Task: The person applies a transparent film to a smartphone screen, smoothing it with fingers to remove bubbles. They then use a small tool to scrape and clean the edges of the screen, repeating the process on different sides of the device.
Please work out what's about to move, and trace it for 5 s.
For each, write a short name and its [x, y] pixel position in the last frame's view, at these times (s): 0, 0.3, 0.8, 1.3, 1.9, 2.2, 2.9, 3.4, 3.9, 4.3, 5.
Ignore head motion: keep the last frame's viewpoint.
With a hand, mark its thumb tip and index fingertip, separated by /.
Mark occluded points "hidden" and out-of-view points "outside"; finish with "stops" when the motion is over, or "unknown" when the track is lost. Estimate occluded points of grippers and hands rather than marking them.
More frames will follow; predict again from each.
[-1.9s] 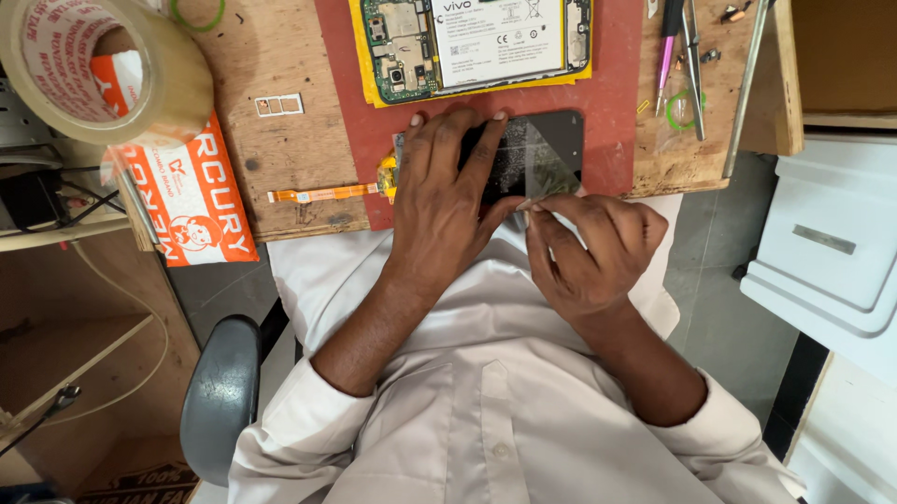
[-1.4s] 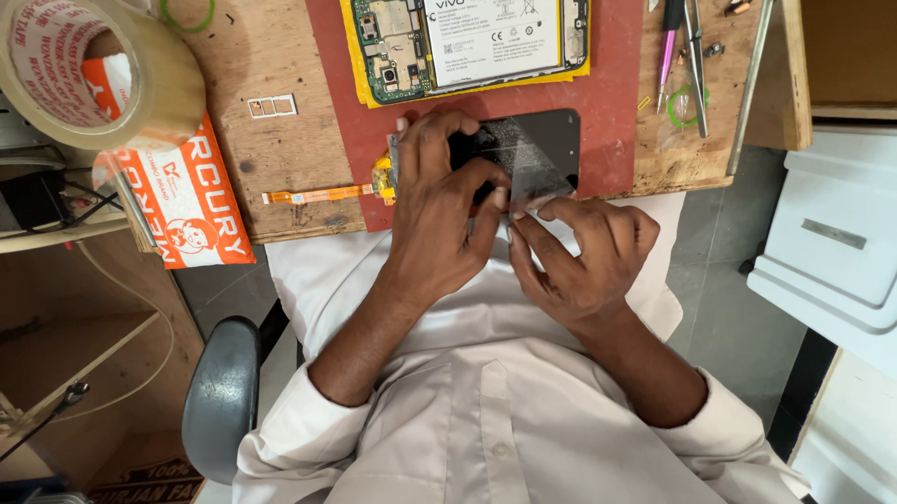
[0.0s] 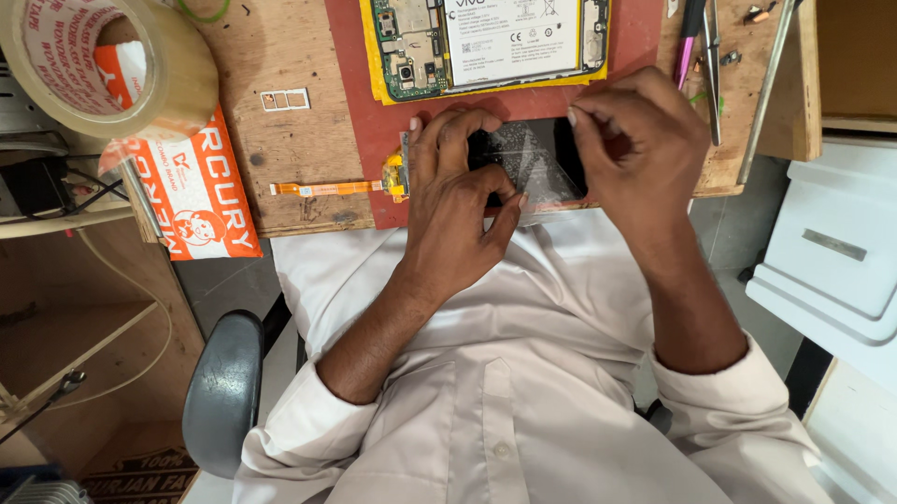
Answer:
strip of transparent tape film: [541, 178] [540, 177] [536, 178] [539, 176] [541, 178] [540, 178] [540, 176] [578, 163] [565, 165] stops
left hand: [520, 206]/[503, 209] [517, 205]/[503, 210] [517, 205]/[503, 210] [520, 204]/[501, 211] [514, 206]/[498, 213] [514, 206]/[496, 215] [543, 198]/[514, 184] [526, 216]/[532, 150] [514, 211]/[508, 131] [530, 209]/[501, 133] [535, 210]/[509, 136]
right hand: [575, 110]/[582, 98] [541, 138]/[557, 118] [534, 158]/[557, 128] [544, 191]/[541, 139] [553, 207]/[551, 126] [558, 199]/[553, 122] [551, 214]/[573, 172] [715, 172]/[747, 126] [495, 210]/[524, 133] [531, 208]/[560, 141] [544, 210]/[574, 148]

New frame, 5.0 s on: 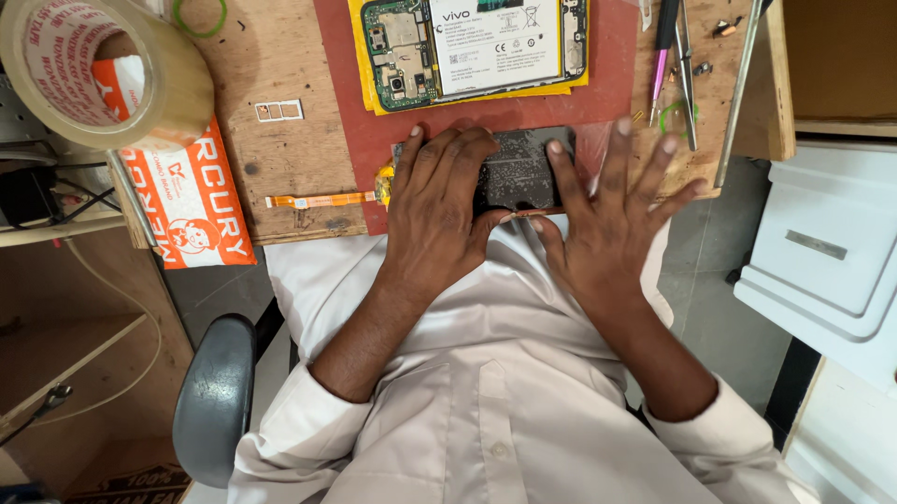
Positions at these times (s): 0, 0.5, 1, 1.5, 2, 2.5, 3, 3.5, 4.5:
smartphone screen panel with orange flex cable: [485, 172] [483, 170] [485, 170] [527, 226] [456, 288] [248, 326] [338, 278] stops
strip of transparent tape film: [552, 169] [550, 168] [545, 164] [607, 203] [449, 157] [191, 243] [357, 201] [342, 205] [324, 213]
small metal razor blade: hidden hidden hidden hidden hidden hidden [666, 177] [635, 178] [285, 224]
left hand: [518, 211]/[491, 141] [514, 207]/[487, 140] [508, 210]/[489, 140] [548, 263]/[533, 181] [446, 320]/[499, 243] [266, 331]/[274, 289] [344, 252]/[351, 243] [337, 253]/[337, 256] [326, 249]/[317, 289]
right hand: [529, 213]/[555, 153] [540, 226]/[565, 163] [531, 187]/[561, 125] [731, 308]/[745, 254] [569, 262]/[570, 207] [661, 79]/[671, 26] [648, 208]/[662, 191] [653, 195]/[659, 179] [300, 221]/[280, 219]

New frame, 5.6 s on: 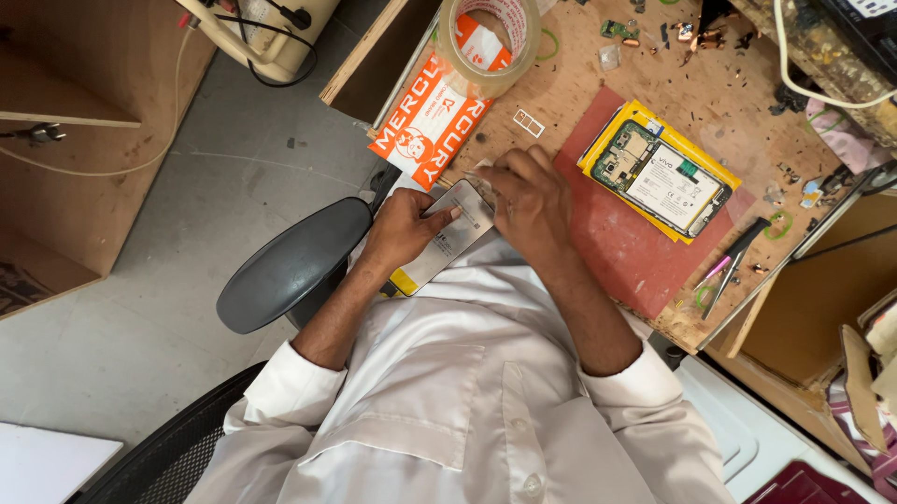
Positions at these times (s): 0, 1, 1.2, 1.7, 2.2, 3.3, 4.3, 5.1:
small metal razor blade: [478, 174] [477, 187] [483, 194] [494, 209] [503, 223] hidden hidden hidden
left hand: [458, 215]/[421, 236] [458, 215]/[420, 236] [459, 215]/[420, 237] [460, 215]/[422, 238] [460, 216]/[421, 238] [458, 221]/[422, 241] [473, 214]/[444, 228] [466, 212]/[424, 232]
right hand: [496, 190]/[478, 170] [484, 200]/[478, 195] [492, 205]/[486, 202] [502, 219]/[497, 217] [510, 237]/[504, 227] [508, 210]/[499, 200] [506, 189]/[492, 174] [489, 180]/[481, 178]

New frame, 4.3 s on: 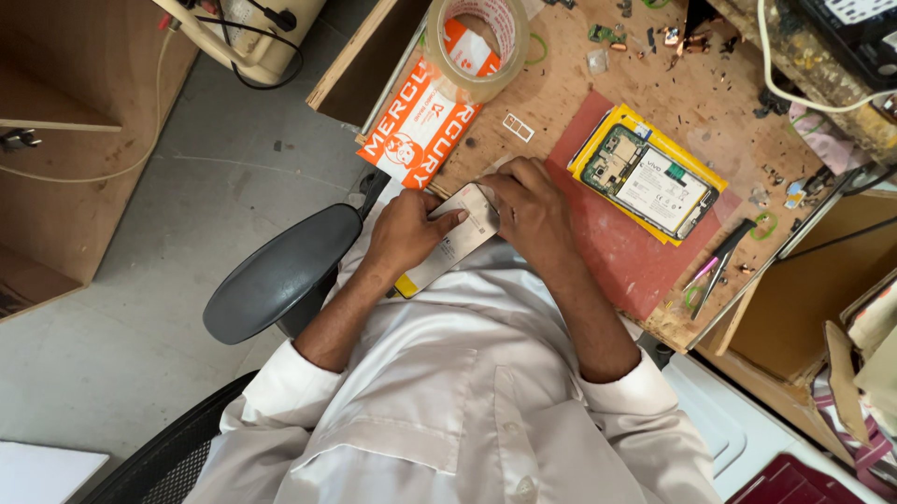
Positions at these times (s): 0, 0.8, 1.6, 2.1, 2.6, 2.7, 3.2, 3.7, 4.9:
smartphone screen panel with orange flex cable: [447, 239] [441, 238] [440, 235] [439, 236] [440, 236] [440, 237] [439, 237] [439, 237] [421, 234]
left hand: [464, 218]/[434, 231] [457, 216]/[414, 235] [454, 215]/[414, 237] [454, 215]/[413, 236] [455, 215]/[412, 235] [455, 216]/[411, 236] [454, 214]/[411, 235] [453, 213]/[409, 235] [425, 210]/[393, 231]
right hand: [497, 194]/[484, 179] [481, 185]/[473, 183] [477, 174]/[472, 167] [482, 182]/[468, 174] [484, 185]/[472, 177] [486, 189]/[476, 182] [479, 195]/[481, 198] [523, 217]/[521, 212] [583, 213]/[595, 202]

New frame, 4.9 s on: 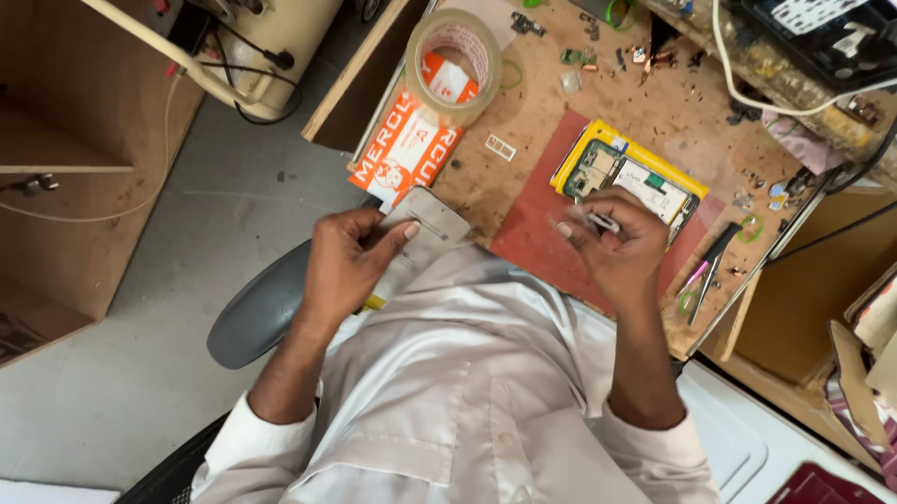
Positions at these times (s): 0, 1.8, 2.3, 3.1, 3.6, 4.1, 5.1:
smartphone screen panel with orange flex cable: [409, 248] [422, 247] [429, 242] [439, 239] [440, 249] stops
small metal razor blade: [596, 217] hidden hidden hidden [475, 197] [469, 196] [483, 190]
left hand: [412, 224]/[382, 246] [423, 231]/[414, 227] [432, 228]/[420, 227] [455, 219]/[426, 231] [453, 225]/[426, 252] [454, 226]/[426, 254] [451, 225]/[411, 254]

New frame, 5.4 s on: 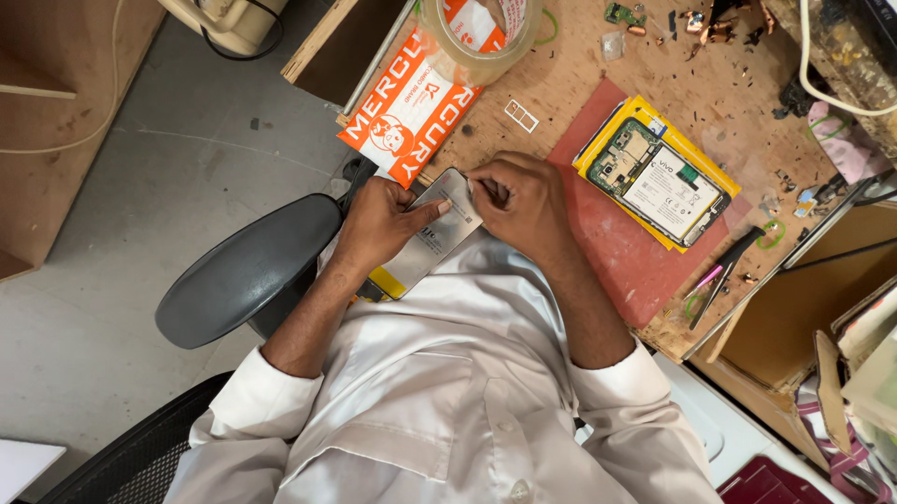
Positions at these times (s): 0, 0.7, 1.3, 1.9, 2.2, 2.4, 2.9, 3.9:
left hand: [444, 206]/[398, 234] [447, 217]/[411, 232] stops

